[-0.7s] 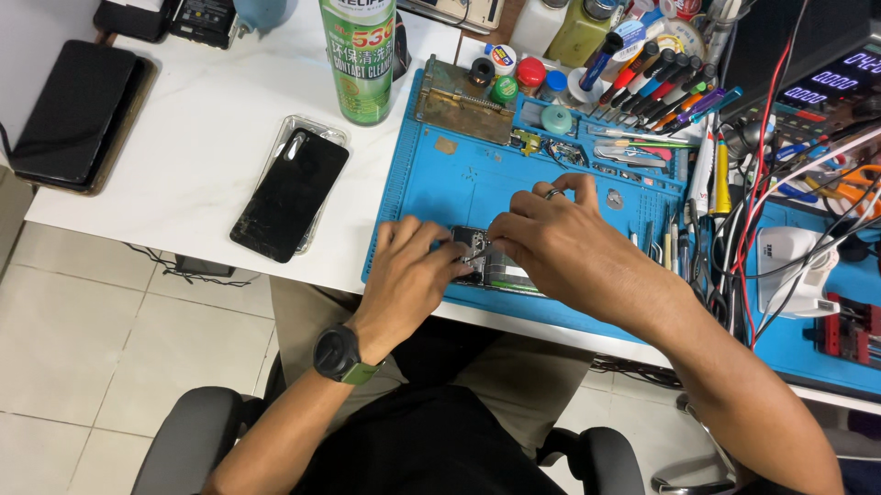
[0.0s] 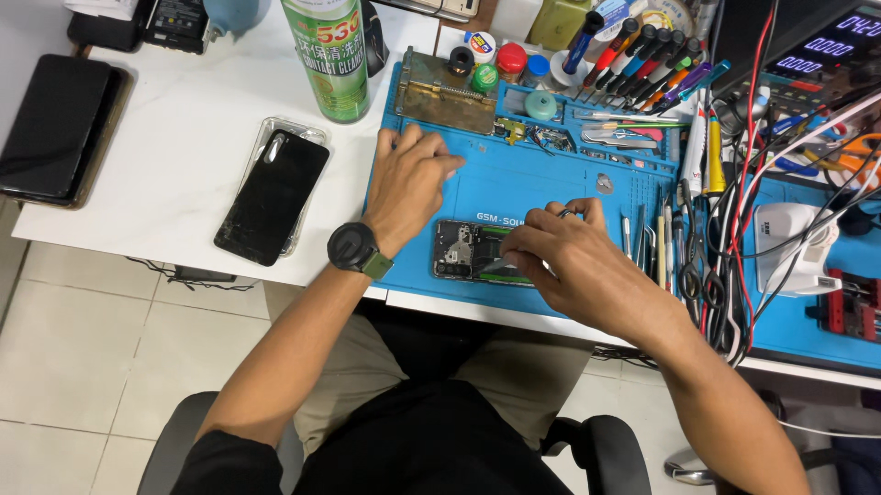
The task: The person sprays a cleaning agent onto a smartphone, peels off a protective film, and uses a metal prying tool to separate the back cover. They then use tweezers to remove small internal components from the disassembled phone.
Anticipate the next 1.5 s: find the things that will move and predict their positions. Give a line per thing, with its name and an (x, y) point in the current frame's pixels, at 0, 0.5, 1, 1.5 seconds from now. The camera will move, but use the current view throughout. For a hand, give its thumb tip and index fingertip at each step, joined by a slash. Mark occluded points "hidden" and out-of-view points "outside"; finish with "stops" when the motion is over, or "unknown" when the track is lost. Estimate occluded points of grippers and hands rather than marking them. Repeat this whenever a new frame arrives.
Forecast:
left hand: (439, 169)/(465, 163) (460, 297)/(470, 278) (502, 392)/(496, 317) (504, 390)/(499, 307)
right hand: (510, 255)/(508, 260) (499, 255)/(505, 260) (479, 274)/(447, 259) (497, 253)/(482, 241)

